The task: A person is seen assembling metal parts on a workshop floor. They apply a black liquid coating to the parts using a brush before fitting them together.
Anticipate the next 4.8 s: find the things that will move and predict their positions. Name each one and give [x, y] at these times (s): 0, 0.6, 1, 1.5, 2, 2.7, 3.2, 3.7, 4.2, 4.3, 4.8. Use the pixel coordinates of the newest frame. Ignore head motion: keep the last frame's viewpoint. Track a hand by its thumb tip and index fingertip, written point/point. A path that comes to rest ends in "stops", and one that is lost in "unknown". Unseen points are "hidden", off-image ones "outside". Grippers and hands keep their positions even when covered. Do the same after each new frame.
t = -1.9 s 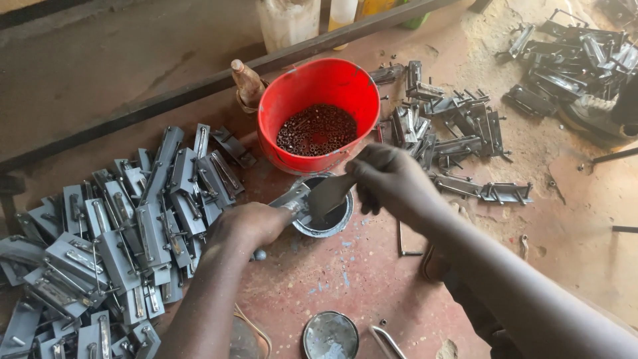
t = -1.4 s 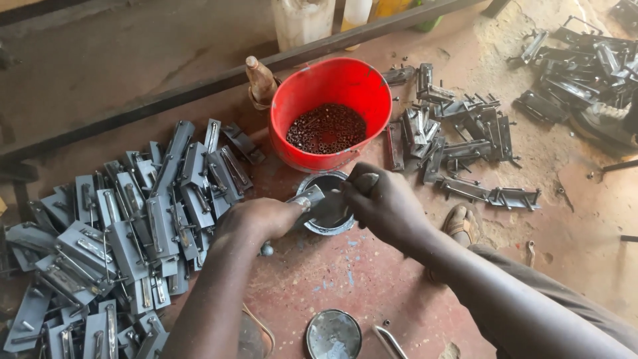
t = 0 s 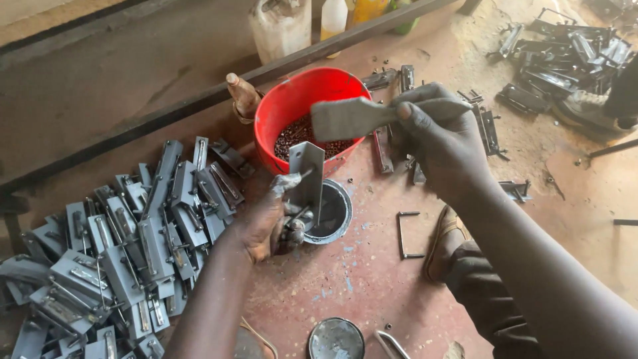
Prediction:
grey paint-covered brush: [374, 116] [346, 154] [351, 136] [404, 123] [377, 151] [374, 151] [350, 147] [360, 172] [380, 150] [389, 136] [429, 178]
grey painted angle bracket with two holes: [307, 182] [325, 203] [318, 201] [272, 153] [255, 144] [260, 148] [272, 146] [286, 167] [346, 207] [362, 222] [319, 188]
square metal U-bolt: [291, 199] [310, 209] [305, 213] [287, 132] [274, 122] [282, 130] [290, 126] [301, 152] [368, 208] [380, 214] hidden
left hand: [309, 175]/[308, 199] [322, 185]/[324, 228] [318, 201]/[319, 222] [317, 182]/[262, 140] [301, 178]/[233, 129] [305, 180]/[242, 124] [298, 190]/[250, 148] [300, 207]/[262, 166] [350, 257]/[332, 198] [353, 265]/[341, 220] [330, 218]/[304, 197]
right hand: [399, 110]/[399, 109] [350, 158]/[344, 148] [353, 144]/[348, 139] [434, 78]/[423, 110] [389, 124]/[396, 134] [384, 127]/[391, 135] [353, 127]/[363, 138] [354, 156]/[363, 161] [373, 131]/[382, 140] [390, 106]/[395, 125] [412, 148]/[419, 153]

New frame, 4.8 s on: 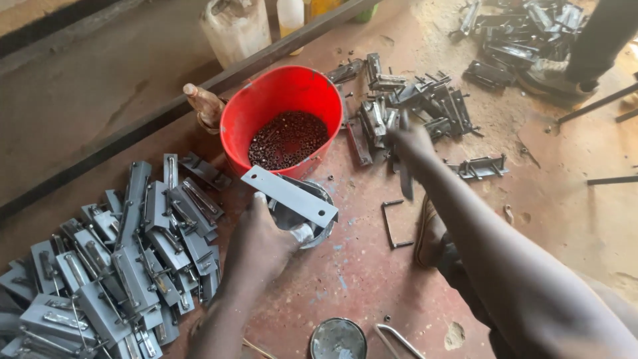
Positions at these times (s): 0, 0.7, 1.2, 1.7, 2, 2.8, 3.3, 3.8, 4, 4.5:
grey paint-covered brush: [405, 168] [393, 255] [405, 178] [367, 213] [366, 212] [363, 221] [360, 222] [364, 220] [367, 219] [361, 216]
grey painted angle bracket with two holes: [289, 196] [282, 185] [285, 181] [272, 185] [270, 180] [278, 185] [297, 191] [299, 193] [297, 192] [292, 191]
square metal U-bolt: [388, 225] [388, 206] [388, 164] [305, 170] [307, 162] [298, 175] [308, 193] [316, 194] [318, 191] [313, 190]
left hand: [304, 226]/[274, 208] [296, 217]/[261, 191] [300, 220]/[263, 183] [282, 231]/[246, 178] [281, 222]/[246, 174] [286, 228]/[252, 176] [298, 235]/[272, 182] [299, 236]/[274, 186] [297, 236]/[274, 183] [293, 235]/[269, 187]
right hand: [384, 139]/[391, 144] [380, 222]/[387, 224] [392, 158]/[398, 160] [324, 175]/[317, 170] [320, 172]/[313, 172] [315, 185]/[307, 184] [300, 178]/[290, 140] [311, 179]/[296, 146] [310, 172]/[297, 141] [303, 173]/[291, 144]

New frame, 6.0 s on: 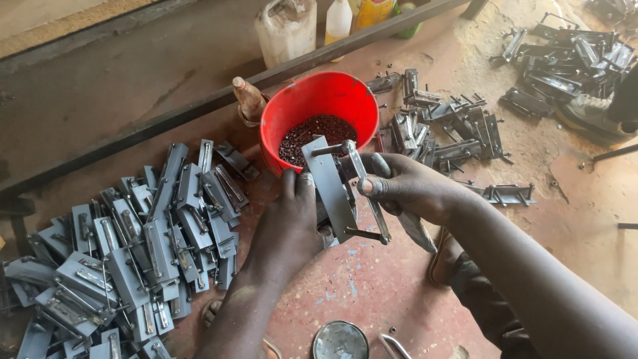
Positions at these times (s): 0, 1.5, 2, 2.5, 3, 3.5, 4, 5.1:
grey paint-covered brush: [409, 219] [410, 235] [406, 235] [415, 246] [446, 192] [451, 209] [419, 211] hidden
grey painted angle bracket with two holes: [329, 189] [332, 197] [320, 191] [324, 193] [305, 170] [302, 162] [310, 174] [337, 163]
square metal U-bolt: [368, 192] [348, 202] [339, 196] [341, 206] [311, 159] [303, 151] [315, 165] [347, 148]
square metal U-bolt: hidden hidden hidden hidden [339, 150] [340, 123] [344, 140] hidden
dark unpainted angle bracket with bolt: [426, 153] [426, 153] [426, 153] [426, 153] [426, 153] [426, 153] [428, 156] [497, 130]
left hand: [321, 232]/[306, 180] [324, 238]/[312, 190] [313, 232]/[299, 181] [315, 235]/[303, 182] [316, 206]/[282, 162] [335, 195]/[285, 157] [327, 209]/[291, 169] [351, 202]/[312, 157]
right hand: [357, 186]/[346, 175] [325, 194]/[334, 176] [329, 206]/[327, 187] [335, 222]/[332, 182] [386, 138]/[384, 128] [432, 170]/[437, 175] [419, 185]/[424, 183] [501, 157]/[503, 151]

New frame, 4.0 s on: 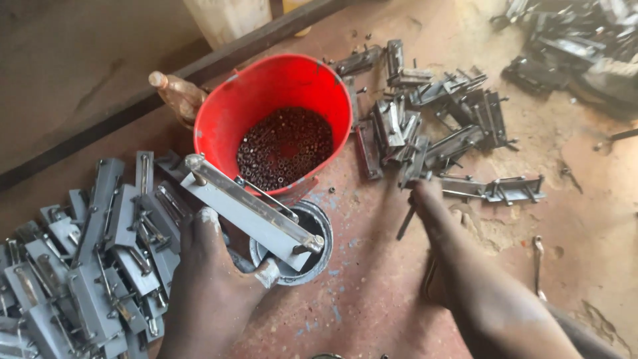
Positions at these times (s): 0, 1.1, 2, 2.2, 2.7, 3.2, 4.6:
grey paint-covered brush: [409, 216] hidden outside outside outside hidden hidden
grey painted angle bracket with two holes: [247, 216] [255, 239] [286, 254] [293, 264] [315, 291] [300, 269] [277, 244]
square metal U-bolt: [255, 202] [268, 216] [303, 236] [314, 245] [352, 278] [332, 251] [317, 207]
square metal U-bolt: [266, 196] hidden outside stops
dark unpainted angle bracket with bolt: [415, 162] [574, 273] hidden hidden hidden hidden hidden
left hand: [276, 265]/[219, 213] [284, 302]/[215, 229] [304, 319]/[245, 233] [302, 333]/[256, 244] [309, 355]/[283, 277] [310, 335]/[265, 268] [282, 306]/[230, 233]
right hand: [407, 185]/[412, 182] [519, 189]/[522, 177] [628, 301]/[595, 297] [477, 331]/[466, 311] outside/[390, 339] [497, 331]/[484, 309] [378, 276]/[380, 241]

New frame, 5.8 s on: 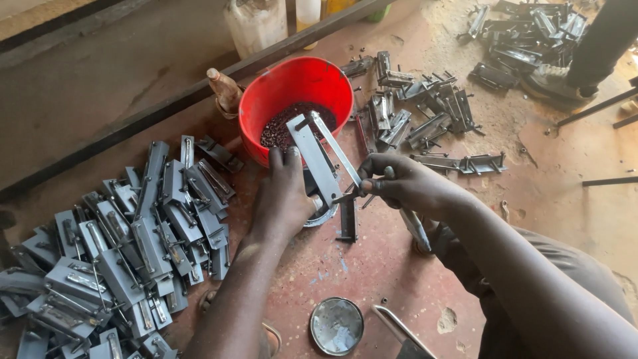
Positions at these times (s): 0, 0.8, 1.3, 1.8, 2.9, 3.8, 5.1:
grey painted angle bracket with two holes: [315, 161] [315, 160] [316, 165] [311, 161] [341, 180] [350, 189] [326, 164]
square metal U-bolt: [337, 150] [339, 139] [367, 114] [340, 135] [380, 168] [388, 185] [352, 156]
left hand: [314, 198]/[295, 152] [322, 198]/[297, 154] [322, 201]/[297, 161] [317, 196]/[289, 154] [334, 216]/[324, 164] [344, 227]/[333, 170] [324, 201]/[309, 154]
right hand: [361, 187]/[361, 183] [351, 174]/[356, 187] [361, 161]/[365, 175] [349, 178]/[356, 193] [358, 159]/[371, 127] [365, 150]/[360, 145] [354, 162]/[355, 163]

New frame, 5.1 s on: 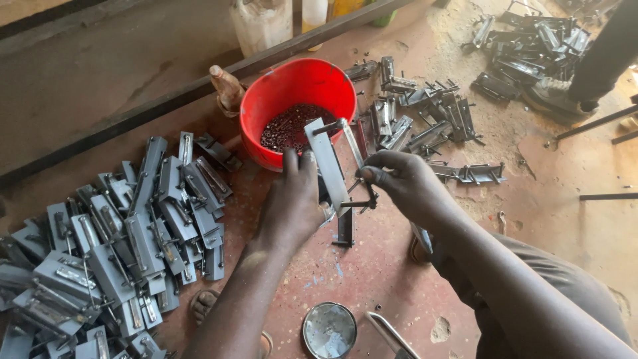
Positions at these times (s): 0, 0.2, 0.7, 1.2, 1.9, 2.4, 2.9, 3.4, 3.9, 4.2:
grey paint-covered brush: [420, 233] [420, 238] [384, 248] [387, 237] [422, 245] [418, 222] [417, 229] [364, 269] [373, 268] [381, 251]
grey painted angle bracket with two holes: [327, 168] [327, 168] [319, 172] [315, 177] [298, 177] [293, 167] [233, 132] [259, 141] [270, 143] [279, 143]
square metal U-bolt: [358, 163] [361, 165] [363, 163] [402, 152] [385, 188] [385, 188] [385, 188] [385, 188] hidden hidden
dark unpainted angle bracket with bolt: [344, 227] [344, 227] [344, 227] [344, 227] [344, 227] [344, 227] [344, 227] [344, 227] [351, 220] [366, 202]
left hand: [323, 204]/[311, 156] [323, 206]/[311, 158] [316, 214]/[302, 166] [307, 217]/[294, 170] [296, 213]/[276, 170] [295, 207]/[270, 160] [260, 149]/[238, 152] [288, 163]/[253, 158] [297, 161]/[268, 153] [304, 169]/[283, 163]
right hand: [356, 167]/[357, 168] [356, 174]/[355, 172] [347, 183]/[341, 191] [378, 163]/[373, 169] [388, 184]/[387, 170] [388, 154]/[391, 151] [389, 169]/[390, 168] [352, 230]/[359, 224] [350, 217]/[351, 227] [376, 193]/[374, 202]

